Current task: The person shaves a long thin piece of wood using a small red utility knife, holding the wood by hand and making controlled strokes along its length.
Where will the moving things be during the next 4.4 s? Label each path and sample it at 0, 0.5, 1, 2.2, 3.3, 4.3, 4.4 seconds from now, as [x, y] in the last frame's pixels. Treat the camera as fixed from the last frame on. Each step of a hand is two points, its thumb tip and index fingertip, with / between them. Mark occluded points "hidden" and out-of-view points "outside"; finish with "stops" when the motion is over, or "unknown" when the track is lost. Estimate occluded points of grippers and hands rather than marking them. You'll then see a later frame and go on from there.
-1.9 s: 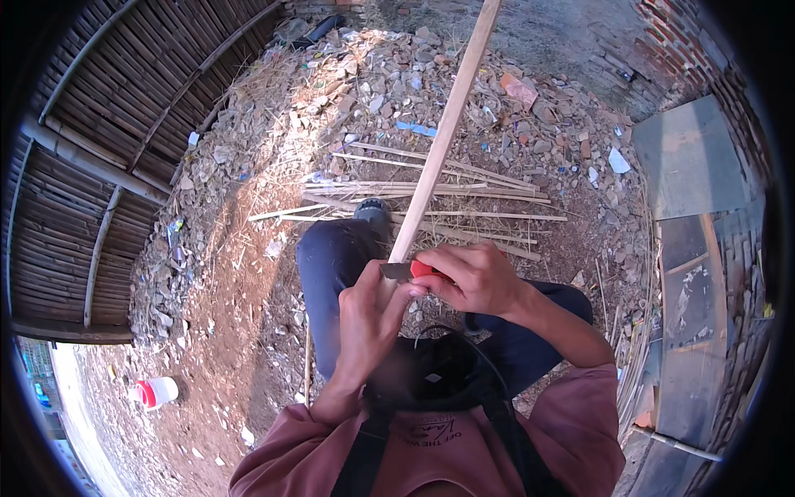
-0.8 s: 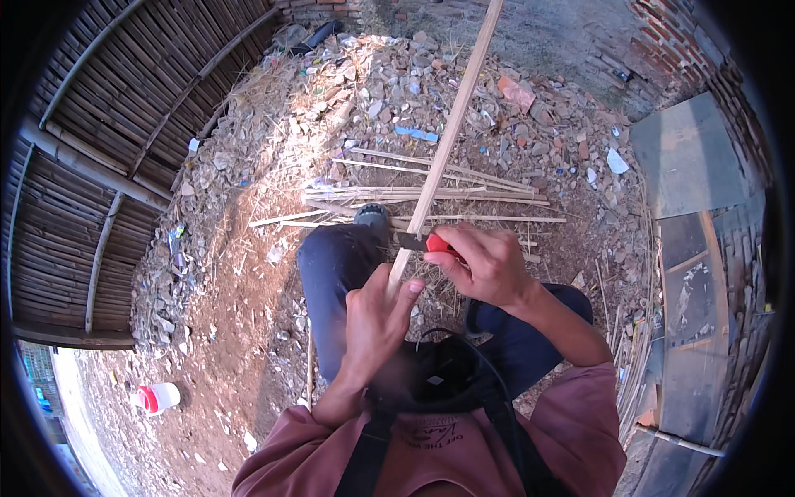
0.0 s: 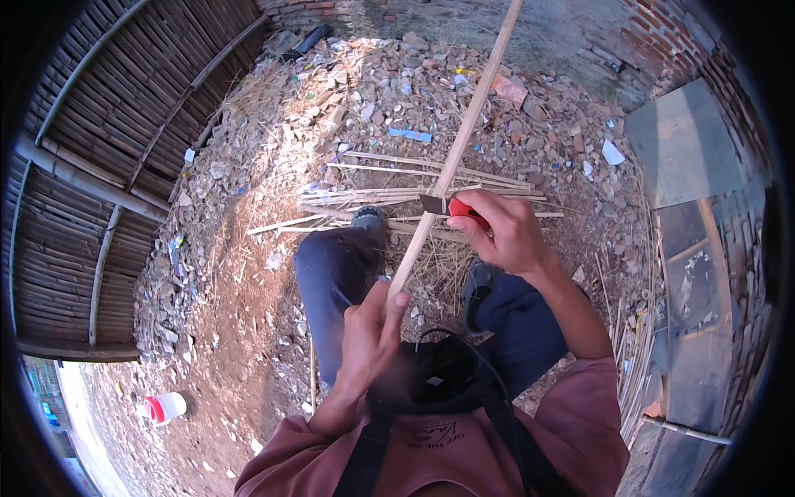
long thin wooden strip: [452, 162] [456, 180] [465, 179] [440, 180] [448, 158] [436, 158] [437, 158]
red utility knife: [458, 207] [487, 173] [515, 131] [567, 118] [420, 282] [419, 273] [419, 271]
left hand: [405, 292]/[396, 306] [402, 300]/[392, 315] [391, 323]/[378, 342] [376, 313]/[372, 322] [419, 299]/[397, 276] [414, 282]/[381, 285] [414, 281]/[380, 283]
right hand: [448, 225]/[456, 204] [477, 186]/[482, 172] [508, 136]/[510, 131] [555, 117]/[560, 114] [422, 295]/[418, 275] [419, 287]/[417, 264] [420, 286]/[419, 261]

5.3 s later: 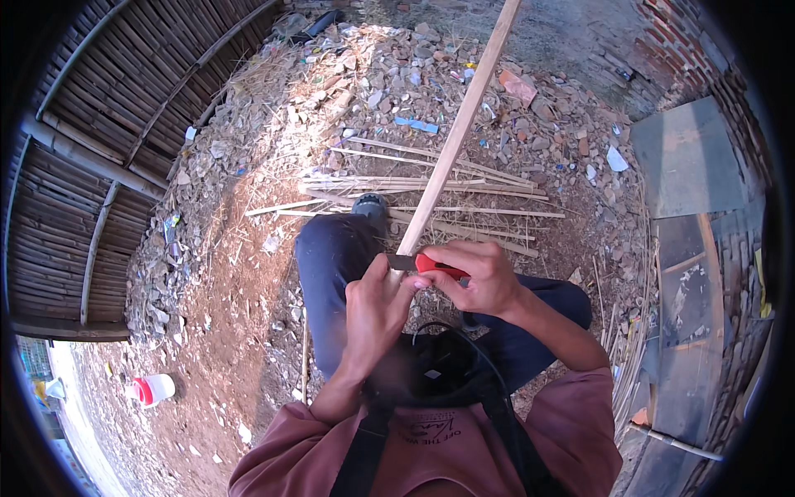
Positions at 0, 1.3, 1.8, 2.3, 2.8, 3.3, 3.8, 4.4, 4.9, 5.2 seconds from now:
long thin wooden strip: [452, 147] [445, 145] [455, 145] [460, 150] [465, 150] [461, 151] [460, 162] [463, 172] [455, 163] [467, 157]
red utility knife: [426, 263] [429, 255] [429, 258] [430, 258] [432, 257] [436, 252] [462, 220] [502, 177] [482, 175] [491, 172]
left hand: [424, 274]/[400, 278] [425, 276]/[410, 267] [429, 273]/[397, 278] [426, 269]/[405, 266] [425, 274]/[397, 278] [426, 277]/[393, 286] [405, 288]/[382, 298] [397, 301]/[379, 313] [391, 299]/[380, 305] [393, 287]/[388, 290]
right hand: [425, 276]/[422, 255] [425, 269]/[425, 242] [429, 272]/[427, 244] [425, 271]/[430, 244] [428, 269]/[431, 243] [434, 264]/[435, 239] [452, 234]/[459, 209] [487, 192]/[493, 172] [477, 186]/[471, 177] [494, 182]/[477, 183]

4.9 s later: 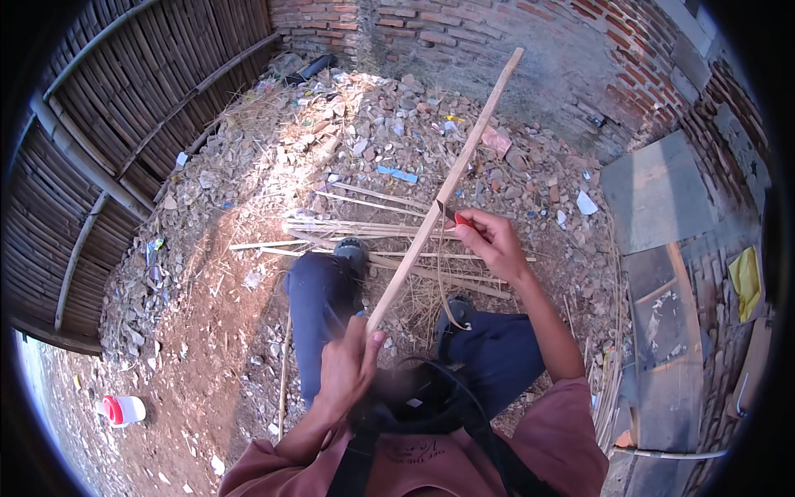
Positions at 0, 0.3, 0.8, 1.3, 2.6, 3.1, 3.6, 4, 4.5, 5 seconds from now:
long thin wooden strip: [437, 209] [448, 204] [455, 224] [453, 224] [454, 212] [455, 196] [460, 188] [452, 198] [440, 230] [444, 220]
red utility knife: [461, 220] [469, 217] [476, 221] [477, 218] [484, 196] [467, 207] [466, 208] [466, 210] [485, 194] [484, 194]
left hand: [378, 329]/[367, 335] [381, 318]/[375, 321] [392, 312]/[386, 316] [394, 318]/[389, 322] [432, 279]/[415, 244] [434, 243]/[436, 247] [430, 246]/[430, 255] [420, 258]/[419, 266] [412, 285]/[412, 299] [415, 282]/[411, 294]
right hand: [456, 229]/[451, 222] [471, 225]/[456, 227] [465, 232]/[472, 227] [469, 224]/[472, 216] [479, 204]/[482, 203] [460, 214]/[465, 209] [458, 212]/[464, 210] [461, 215]/[465, 210] [477, 198]/[483, 195] [479, 200]/[483, 195]

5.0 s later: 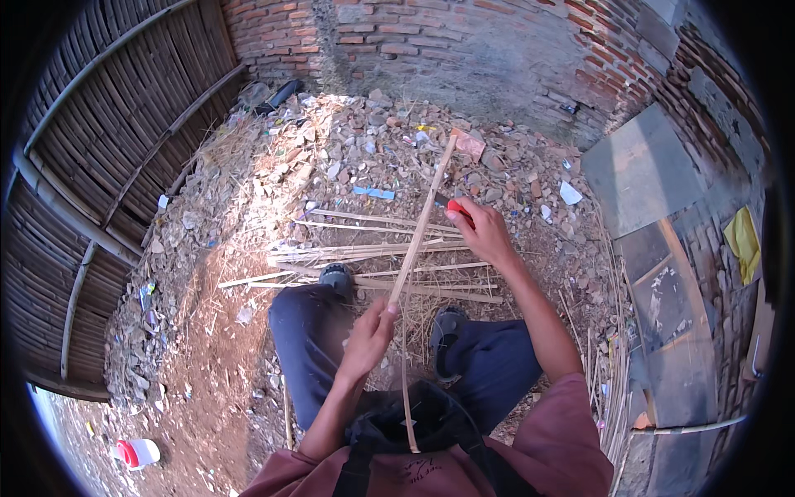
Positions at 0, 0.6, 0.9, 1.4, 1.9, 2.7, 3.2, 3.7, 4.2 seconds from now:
long thin wooden strip: [416, 239] [421, 247] [414, 248] [406, 290] [407, 252] [422, 283] stops
red utility knife: [455, 206] [456, 209] [446, 211] [571, 162] [506, 202] [497, 217] stops
left hand: [394, 306]/[393, 317] [393, 315]/[387, 322] [391, 318]/[385, 327] [371, 351]/[362, 360] [366, 338]/[363, 351] [365, 344]/[378, 373] [361, 346]/[370, 370] [373, 352]/[376, 362] [374, 353]/[366, 350]
right hand: [450, 213]/[454, 207] [450, 215]/[454, 207] [441, 217]/[453, 215] [570, 157]/[559, 172] [495, 183]/[475, 181] [472, 216]/[466, 210] [475, 215]/[471, 213] [472, 213]/[461, 199] [477, 213]/[462, 196]

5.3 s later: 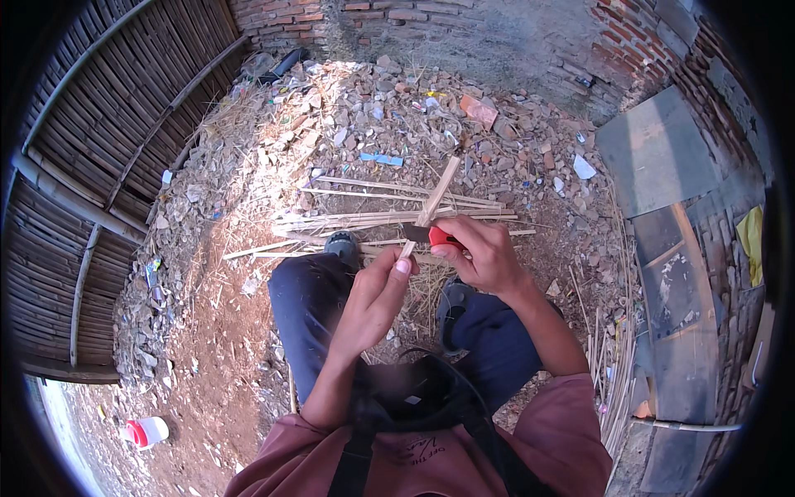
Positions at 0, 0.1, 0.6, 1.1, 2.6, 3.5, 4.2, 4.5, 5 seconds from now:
red utility knife: [439, 236] [437, 237] [500, 170] [435, 242] [428, 255] [494, 172] [422, 259] [420, 254] [508, 170]
left hand: [404, 260]/[412, 272] [402, 259]/[407, 271] [406, 272]/[402, 289] [401, 265]/[399, 288] [411, 276]/[401, 280] [413, 275]/[394, 294] [416, 278]/[401, 284] [412, 270]/[403, 275] [417, 284]/[397, 304]
right hand: [429, 251]/[436, 226] [429, 252]/[434, 226] [494, 172]/[496, 166] [429, 254]/[434, 234] [419, 271]/[424, 246] [485, 178]/[490, 168] [416, 270]/[419, 249] [415, 267]/[418, 245] [485, 185]/[491, 176]

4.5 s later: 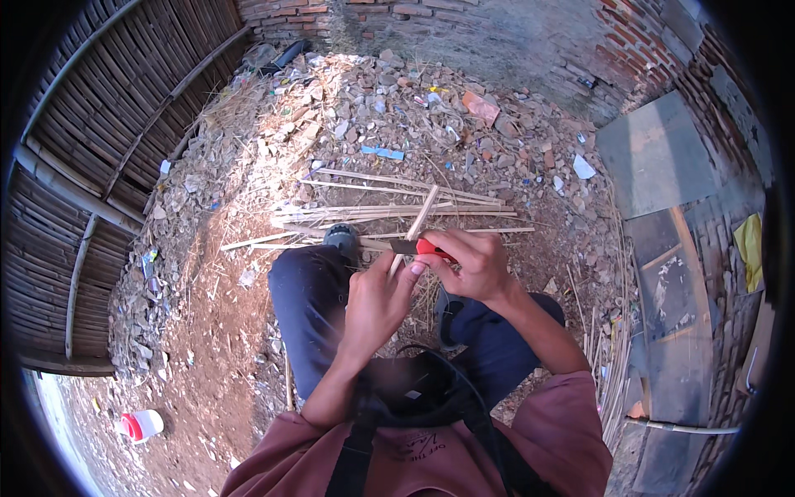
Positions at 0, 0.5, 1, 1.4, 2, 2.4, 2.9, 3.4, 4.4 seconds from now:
long thin wooden strip: [407, 242] [417, 256] [407, 243] [409, 242] [407, 238] [394, 262] [404, 236] [408, 239] [410, 251]
red utility knife: [426, 247] [515, 166] [424, 253] [424, 252] [424, 243] [526, 160] [428, 244] [425, 252] [450, 237]
left hand: [417, 263]/[408, 267] [422, 277]/[401, 297] [419, 272]/[413, 272] [418, 268]/[409, 263] [416, 258]/[411, 280] [396, 274]/[396, 298] [389, 265]/[397, 281] [396, 267]/[395, 283] [403, 276]/[402, 278]
right hand: [420, 260]/[425, 237] [493, 180]/[498, 172] [419, 265]/[422, 242] [420, 264]/[421, 243] [418, 255]/[425, 234] [503, 168]/[507, 164] [416, 260]/[424, 238] [415, 265]/[424, 244] [426, 257]/[430, 233]

